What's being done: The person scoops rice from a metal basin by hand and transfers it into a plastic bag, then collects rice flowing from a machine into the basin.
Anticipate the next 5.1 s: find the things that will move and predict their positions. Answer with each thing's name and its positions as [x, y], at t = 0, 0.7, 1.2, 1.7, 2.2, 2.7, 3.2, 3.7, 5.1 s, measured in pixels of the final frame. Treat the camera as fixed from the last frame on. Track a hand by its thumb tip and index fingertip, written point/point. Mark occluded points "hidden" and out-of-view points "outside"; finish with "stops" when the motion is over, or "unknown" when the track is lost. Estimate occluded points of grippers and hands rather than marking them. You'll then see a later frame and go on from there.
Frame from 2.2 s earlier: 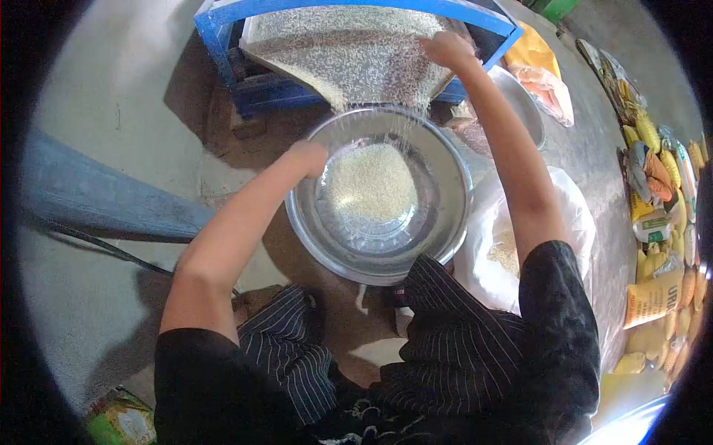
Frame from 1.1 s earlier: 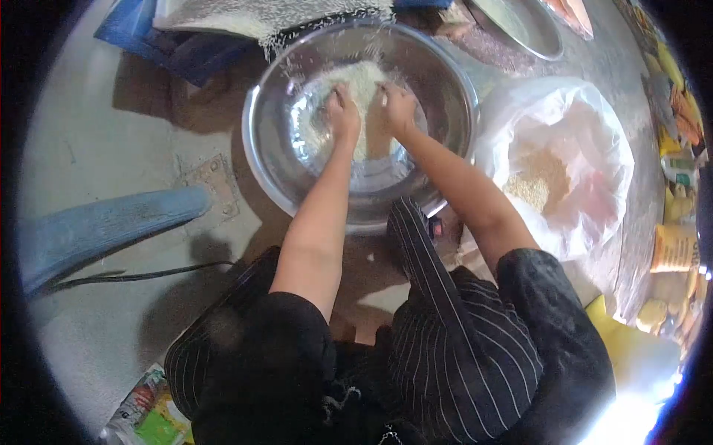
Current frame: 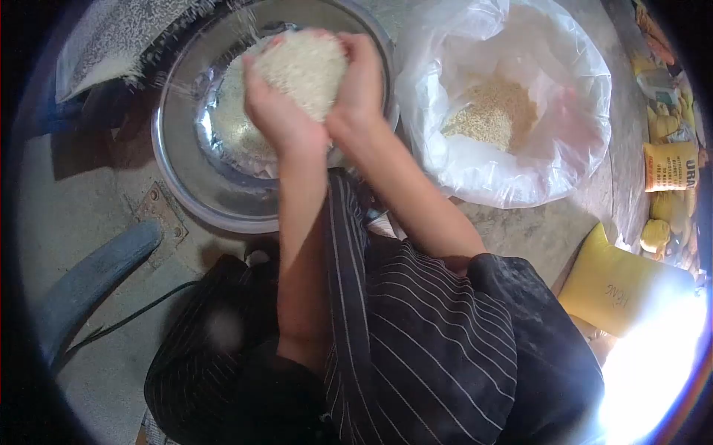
white rice: [301, 71] [269, 100] [269, 99] [265, 79] [364, 61] [265, 98] [265, 98] [254, 86] [273, 101]
left hand: [247, 63]/[280, 40] [394, 21]/[415, 27] [248, 102]/[226, 99] [223, 86]/[247, 68] [292, 38]/[339, 28] [456, 31]/[467, 37] [237, 142]/[242, 152] [236, 84]/[228, 76] [371, 14]/[414, 29]
right hand: [350, 35]/[323, 36] [539, 67]/[540, 60] [264, 74]/[280, 45] [281, 50]/[264, 56] [409, 31]/[380, 24] [527, 64]/[539, 55] [293, 162]/[302, 167] [271, 54]/[277, 48] [553, 82]/[548, 69]

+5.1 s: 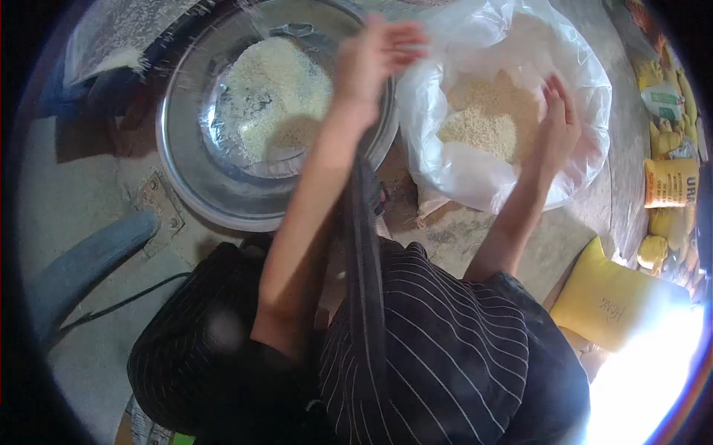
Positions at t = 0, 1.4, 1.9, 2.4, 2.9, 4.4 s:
white rice: [273, 98] [270, 82] [405, 51] [265, 95] [265, 95] [265, 80]
left hand: [372, 16]/[414, 33] [238, 84]/[258, 68] [343, 14]/[383, 16] [342, 21]/[362, 14] [251, 152]/[253, 163] [271, 136]/[260, 146]
right hand: [551, 90]/[547, 78] [281, 58]/[264, 63] [450, 28]/[426, 17] [554, 69]/[551, 65] [269, 165]/[280, 165] [309, 59]/[311, 48]

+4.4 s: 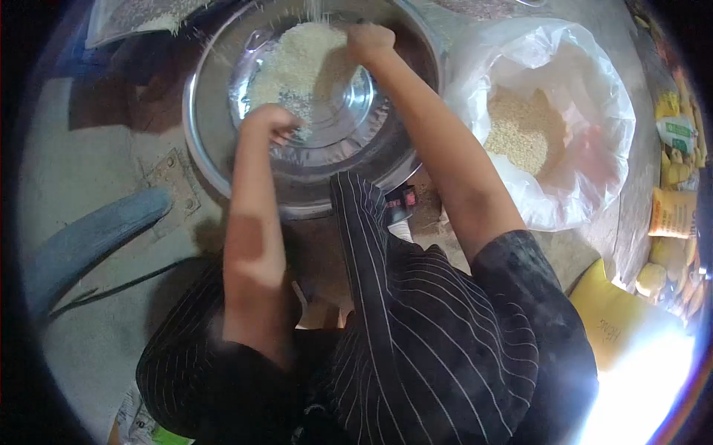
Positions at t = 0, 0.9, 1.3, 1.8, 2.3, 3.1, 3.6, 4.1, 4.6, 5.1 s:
white rice: [305, 67] [304, 63] [470, 68] [316, 70] [316, 70] [317, 62] [311, 67] [347, 52] [327, 81] [327, 81]
left hand: [307, 125]/[292, 134] [265, 67]/[291, 46] [411, 21]/[463, 35] [409, 31]/[443, 44] [251, 64]/[252, 56] [304, 61]/[299, 48] [293, 56]/[310, 51] [293, 29]/[331, 16] [589, 101]/[574, 85] [276, 91]/[283, 108]
right hand: [352, 52]/[355, 41] [328, 37]/[314, 40] [511, 52]/[493, 44] [568, 95]/[565, 83] [292, 149]/[295, 151] [319, 50]/[330, 43] [319, 54]/[313, 57] [386, 25]/[362, 21] [590, 110]/[575, 99] [327, 133]/[328, 133]

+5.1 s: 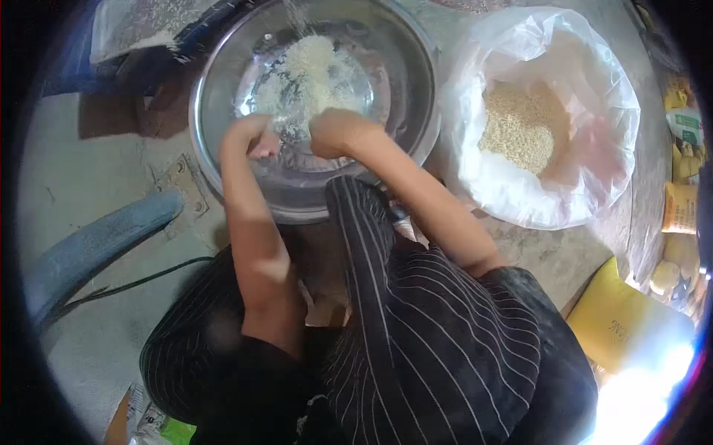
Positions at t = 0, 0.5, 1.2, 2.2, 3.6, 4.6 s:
white rice: [308, 82] [279, 74] [273, 77] [300, 59] [302, 73] [302, 73]
left hand: [275, 98]/[283, 114] [263, 82]/[265, 85] [257, 131]/[261, 143] [292, 54]/[306, 49] [300, 65]/[308, 74] [284, 137]/[289, 146]
right hand: [322, 136]/[324, 136] [305, 66]/[306, 65] [289, 67]/[288, 65] [321, 41]/[311, 40] [382, 74]/[386, 73] [334, 96]/[338, 106]

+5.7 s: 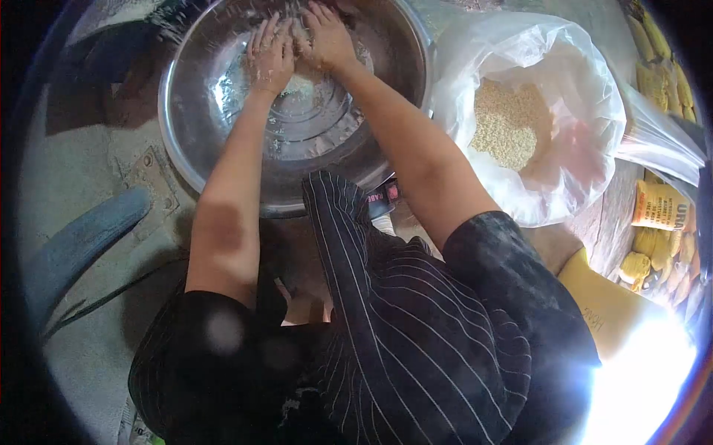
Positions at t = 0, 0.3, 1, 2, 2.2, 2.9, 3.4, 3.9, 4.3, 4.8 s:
white rice: [299, 47] [298, 49] [321, 57] [253, 82] [253, 82] [253, 82] [266, 57] [265, 61] [278, 67] [276, 90]
left hand: [285, 44]/[288, 22] [290, 39]/[291, 30] [274, 43]/[313, 24] [247, 102]/[242, 108] [234, 99]/[231, 103] [233, 80]/[218, 70] [271, 54]/[245, 38] [231, 55]/[261, 34] [244, 50]/[279, 25] [543, 96]/[549, 90]
right hand: [298, 32]/[306, 15] [299, 38]/[299, 33] [372, 25]/[345, 20] [307, 167]/[309, 158] [303, 126]/[308, 121] [279, 102]/[279, 111] [294, 38]/[301, 12] [294, 37]/[277, 40] [334, 30]/[312, 33] [568, 108]/[557, 92]

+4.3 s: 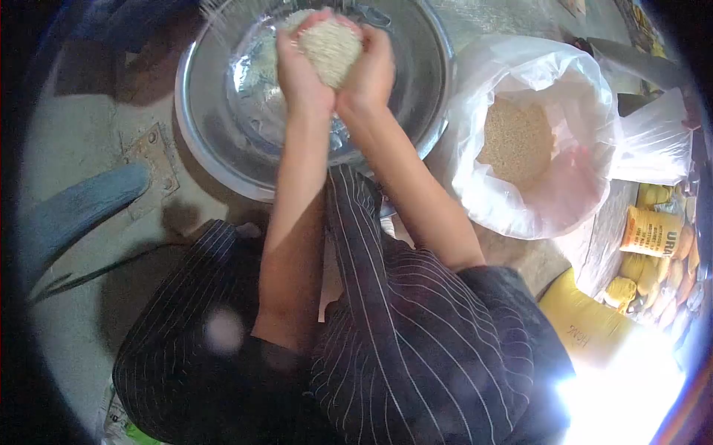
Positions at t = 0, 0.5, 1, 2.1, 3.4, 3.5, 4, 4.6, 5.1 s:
white rice: [330, 51] [324, 73] [324, 73] [302, 44] [497, 84] [553, 118] [292, 52] [286, 53] [302, 41]
left hand: [280, 34]/[320, 16] [554, 116]/[559, 112] [308, 27]/[322, 23] [280, 64]/[246, 48] [459, 29]/[500, 58] [538, 79]/[549, 103] [361, 31]/[378, 39] [289, 113]/[294, 126] [284, 53]/[273, 29]
right hand: [373, 29]/[351, 29] [574, 130]/[565, 115] [362, 62]/[354, 64] [311, 66]/[344, 36] [519, 77]/[503, 62] [557, 113]/[548, 98] [457, 62]/[455, 56] [312, 55]/[304, 60] [318, 27]/[331, 5]

